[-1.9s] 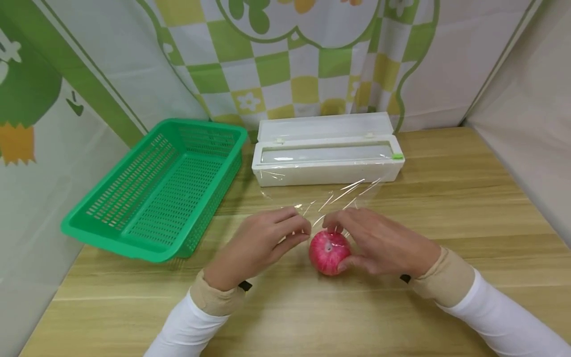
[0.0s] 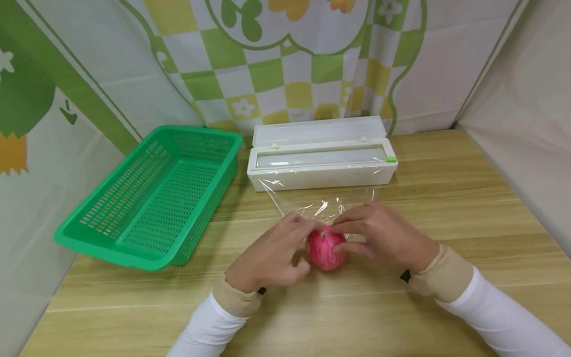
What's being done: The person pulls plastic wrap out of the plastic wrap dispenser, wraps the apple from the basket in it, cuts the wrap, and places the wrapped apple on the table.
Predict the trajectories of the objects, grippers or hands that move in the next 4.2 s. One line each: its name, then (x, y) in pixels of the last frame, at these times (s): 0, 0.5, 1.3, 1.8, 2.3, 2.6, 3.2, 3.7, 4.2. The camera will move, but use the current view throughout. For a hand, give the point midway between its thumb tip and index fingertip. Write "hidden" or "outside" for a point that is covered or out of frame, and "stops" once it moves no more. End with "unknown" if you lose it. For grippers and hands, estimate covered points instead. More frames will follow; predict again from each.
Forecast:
red apple: (327, 248) (326, 243) (325, 237) (325, 230) (326, 225) (324, 219) (323, 213) (322, 210) (320, 207)
sheet of clear plastic wrap: (323, 204) (324, 203) (324, 202) (323, 199) (323, 198) (323, 194) (323, 191) stops
left hand: (308, 242) (314, 243) (313, 232) (312, 223) (313, 216) (305, 207) (316, 212) (311, 208) (309, 204)
right hand: (326, 241) (323, 242) (324, 229) (324, 216) (317, 223) (314, 213) (314, 203) (315, 210) (315, 202)

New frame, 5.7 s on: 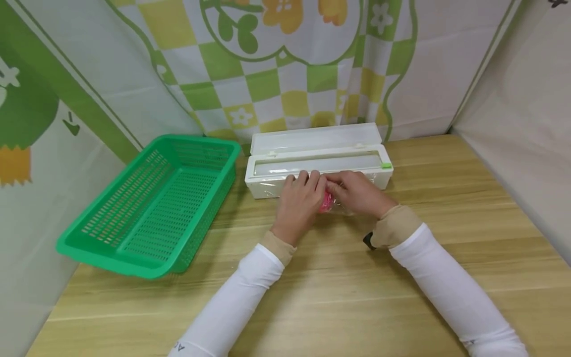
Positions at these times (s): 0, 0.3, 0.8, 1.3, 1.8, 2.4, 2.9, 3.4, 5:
red apple: (319, 197) (321, 195) (321, 192) (320, 194) (322, 201) (324, 209) (324, 211) (326, 216) hidden
sheet of clear plastic wrap: (327, 196) (335, 195) (335, 192) (335, 193) (339, 197) (339, 203) (341, 205) (339, 207) hidden
left hand: (309, 187) (310, 185) (312, 190) (312, 192) (313, 200) (313, 212) (314, 214) (312, 219) unknown
right hand: (313, 181) (335, 174) (364, 162) (360, 163) stops

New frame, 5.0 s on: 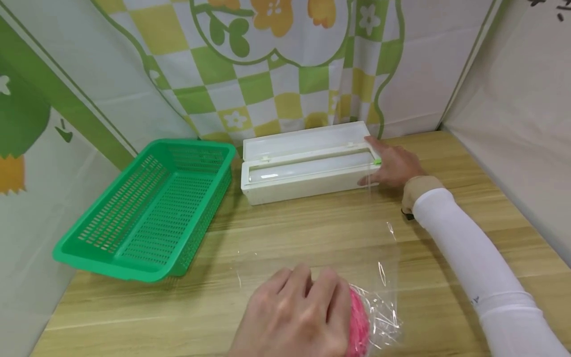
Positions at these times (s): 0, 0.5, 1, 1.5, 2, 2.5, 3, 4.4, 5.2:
red apple: hidden (331, 319) (327, 311) (323, 306) (323, 301) (324, 298) (320, 296) (313, 241) (308, 214)
sheet of clear plastic wrap: hidden (317, 254) (310, 248) (305, 245) (314, 245) (309, 244) (302, 239) (295, 224) (297, 208)

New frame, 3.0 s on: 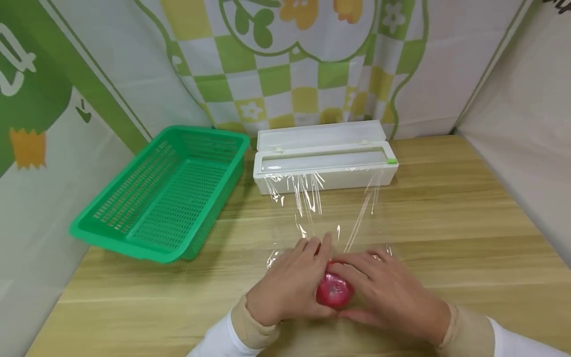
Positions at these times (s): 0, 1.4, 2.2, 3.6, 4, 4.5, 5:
red apple: (333, 288) (327, 234) (322, 208) (323, 197) stops
sheet of clear plastic wrap: (328, 227) (327, 210) (328, 196) (349, 198) (344, 194) stops
left hand: (326, 269) (315, 232) (309, 196) (320, 178) (350, 165) (379, 161) (388, 153)
right hand: (325, 288) (317, 232) (311, 207) (367, 163) (369, 166) (374, 164) (378, 167)

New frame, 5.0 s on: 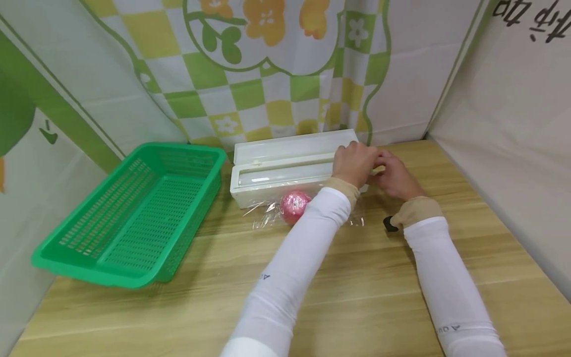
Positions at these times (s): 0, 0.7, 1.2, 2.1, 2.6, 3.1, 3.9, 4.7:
sheet of clear plastic wrap: (294, 209) (294, 209) (294, 209) (294, 209) (294, 209) (310, 211) (308, 211) (283, 224)
left hand: (362, 160) (359, 166) (349, 168) (225, 182) (256, 190) (293, 211) (287, 209) (291, 212)
right hand: (354, 174) (353, 172) (348, 173) (346, 175) (345, 174) (345, 174) (332, 169) (286, 214)

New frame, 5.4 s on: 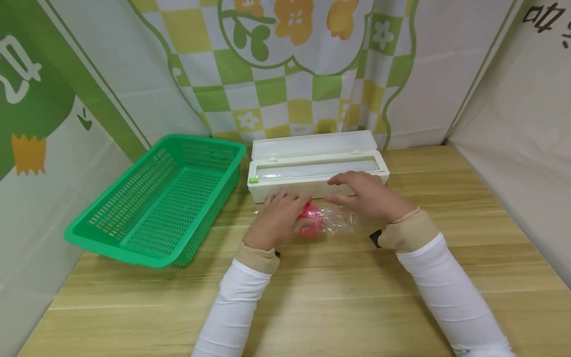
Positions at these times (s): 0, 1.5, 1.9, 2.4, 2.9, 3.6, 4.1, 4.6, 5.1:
red apple: (309, 219) (296, 200) (297, 203) (298, 205) (304, 208) (313, 217) (321, 219) (329, 221) (334, 221)
sheet of clear plastic wrap: (324, 217) (322, 187) (322, 189) (321, 190) (327, 197) (335, 200) (336, 202) (338, 207) (340, 211)
left hand: (304, 211) (293, 200) (294, 205) (295, 207) (302, 213) (310, 218) (317, 221) (323, 223) (327, 218)
right hand: (318, 191) (342, 165) (342, 157) (334, 159) (345, 159) (345, 161) (339, 166) (335, 170) (330, 175)

